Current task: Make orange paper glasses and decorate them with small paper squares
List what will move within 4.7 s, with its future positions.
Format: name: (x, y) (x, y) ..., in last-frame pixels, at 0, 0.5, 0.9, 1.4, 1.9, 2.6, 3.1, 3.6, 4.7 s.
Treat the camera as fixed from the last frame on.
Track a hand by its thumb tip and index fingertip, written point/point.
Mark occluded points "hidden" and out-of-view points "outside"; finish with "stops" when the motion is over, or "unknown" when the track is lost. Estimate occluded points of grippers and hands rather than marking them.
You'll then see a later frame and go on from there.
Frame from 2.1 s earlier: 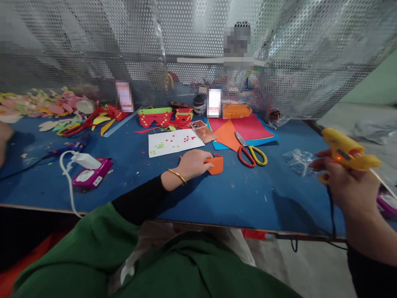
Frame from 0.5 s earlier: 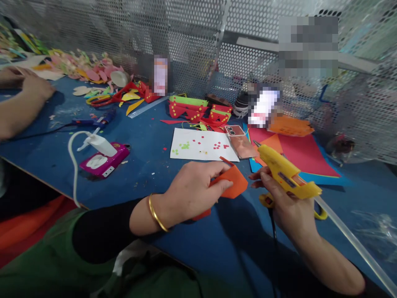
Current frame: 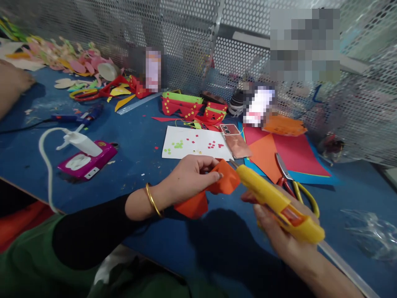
yellow hot glue gun: (278, 206) (265, 206) (262, 205) stops
right hand: (250, 203)/(247, 200) (241, 204)/(245, 205) (240, 205)/(243, 207) (238, 203)/(246, 210) (238, 204)/(248, 212) (238, 202)/(250, 213) (238, 201)/(250, 212) (238, 202)/(252, 214) (240, 203)/(243, 204)

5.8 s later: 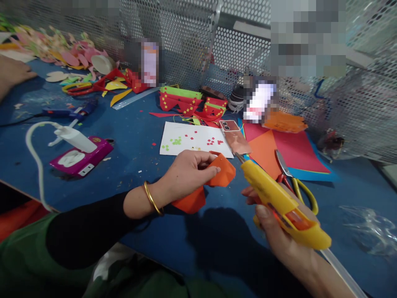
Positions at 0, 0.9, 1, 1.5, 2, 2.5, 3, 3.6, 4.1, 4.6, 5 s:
yellow hot glue gun: (282, 205) (384, 212) (386, 212) (375, 213) (374, 215) stops
orange paper glasses cutout: (207, 181) (197, 177) (196, 178) (164, 151) (164, 145) (163, 142) (165, 143) (169, 149) (186, 177) (194, 186) (192, 192)
small white paper square: hidden hidden hidden hidden hidden hidden hidden hidden (222, 173) (220, 181) (216, 183)
left hand: (221, 171)/(220, 177) (215, 166)/(215, 170) (214, 166)/(214, 169) (183, 137)/(183, 133) (177, 129)/(180, 127) (172, 126)/(177, 125) (175, 128)/(178, 128) (180, 134)/(184, 135) (201, 166)/(197, 157) (211, 179)/(201, 173) (214, 188)/(211, 185)

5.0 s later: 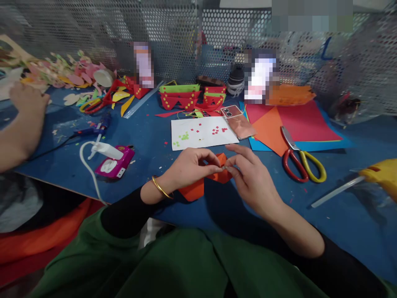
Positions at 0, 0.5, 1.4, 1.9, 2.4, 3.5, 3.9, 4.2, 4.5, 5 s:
small white paper square: (224, 166) (224, 164) (227, 163) (226, 163) (226, 163) (221, 159) (220, 159) stops
left hand: (223, 170)/(220, 169) (222, 167)/(220, 168) (222, 169)/(222, 160) (221, 172)/(224, 166) (221, 173)/(224, 168) (224, 160)/(220, 163) (222, 161)/(219, 163) stops
right hand: (230, 165)/(226, 169) (230, 164)/(228, 165) (232, 161)/(231, 165) (232, 161)/(231, 165) (232, 162)/(232, 165) (229, 171)/(232, 159) (229, 172)/(231, 160) (228, 173)/(230, 161) stops

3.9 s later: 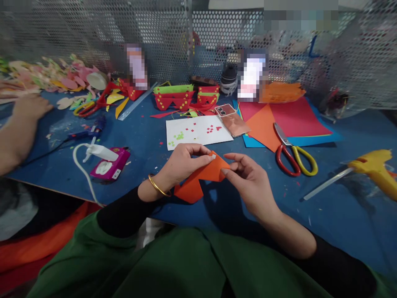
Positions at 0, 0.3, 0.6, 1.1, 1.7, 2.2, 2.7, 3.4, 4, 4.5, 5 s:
yellow hot glue gun: (375, 165) (375, 165) (375, 165) (375, 165) (375, 165) (375, 165) (375, 165) (375, 165) (375, 165) (373, 165) (364, 162)
small white paper square: (213, 156) (213, 157) (212, 157) (212, 158) (212, 158) (213, 159) (212, 159) (215, 155) (211, 146) stops
left hand: (215, 158)/(213, 160) (214, 158)/(212, 161) (213, 159)/(212, 161) (213, 158)/(212, 161) (214, 159)/(212, 162) (215, 160)/(212, 162) (214, 160)/(212, 163) (215, 170)/(212, 171) (209, 161)/(209, 162) (209, 161)/(206, 164) (210, 162)/(206, 166)
right hand: (223, 169)/(225, 157) (221, 170)/(224, 158) (221, 170)/(223, 159) (222, 171)/(223, 159) (221, 171)/(223, 159) (221, 171)/(222, 160) (221, 172)/(222, 160) (224, 165)/(227, 155) (361, 159)/(376, 151) (358, 173)/(372, 176) (333, 171)/(324, 163)

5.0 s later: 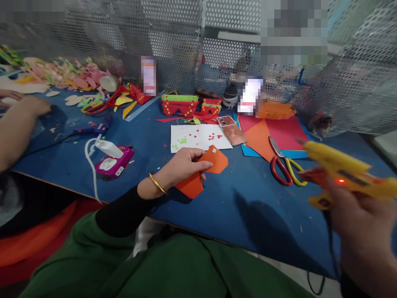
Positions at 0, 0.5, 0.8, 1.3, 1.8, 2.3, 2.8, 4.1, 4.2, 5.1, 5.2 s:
yellow hot glue gun: (342, 170) (249, 177) (244, 177) (248, 175) (267, 176) (251, 175) (248, 175) stops
orange paper glasses cutout: (202, 171) (200, 166) (201, 167) (201, 168) (208, 163) (206, 168) stops
left hand: (213, 165)/(209, 168) (208, 160)/(209, 162) (208, 161)/(213, 162) (209, 161)/(212, 163) (217, 159)/(218, 161) (214, 161)/(217, 162) (215, 162)/(217, 164) stops
right hand: (320, 179)/(313, 173) (244, 189)/(239, 180) (240, 188)/(236, 177) (241, 187)/(236, 179) (253, 188)/(245, 178) (243, 187)/(239, 181) (240, 185)/(241, 185) stops

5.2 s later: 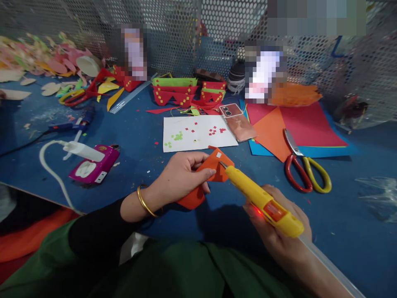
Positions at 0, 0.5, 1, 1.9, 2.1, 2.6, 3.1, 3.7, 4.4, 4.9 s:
yellow hot glue gun: (264, 203) (264, 203) (265, 203) (264, 205) (264, 205) (264, 204) (270, 207) (270, 206) (310, 219) (363, 167)
small white paper square: (219, 155) (218, 154) (219, 155) (218, 154) (218, 154) (218, 154) (219, 155) (218, 154) (218, 153) (215, 147)
left hand: (217, 171)/(219, 173) (216, 171)/(219, 172) (216, 171)/(217, 172) (216, 170)/(219, 170) (216, 170)/(219, 171) (216, 171)/(219, 171) (216, 172)/(219, 173) (216, 171)/(218, 172) (216, 170)/(217, 171) (216, 166)/(214, 162)
right hand: (246, 203)/(251, 205) (248, 202)/(252, 205) (248, 204)/(253, 206) (247, 204)/(250, 203) (247, 206)/(249, 202) (248, 205)/(249, 201) (252, 208)/(249, 198) (251, 208)/(249, 198) (294, 225)/(265, 209) (351, 178)/(346, 169)

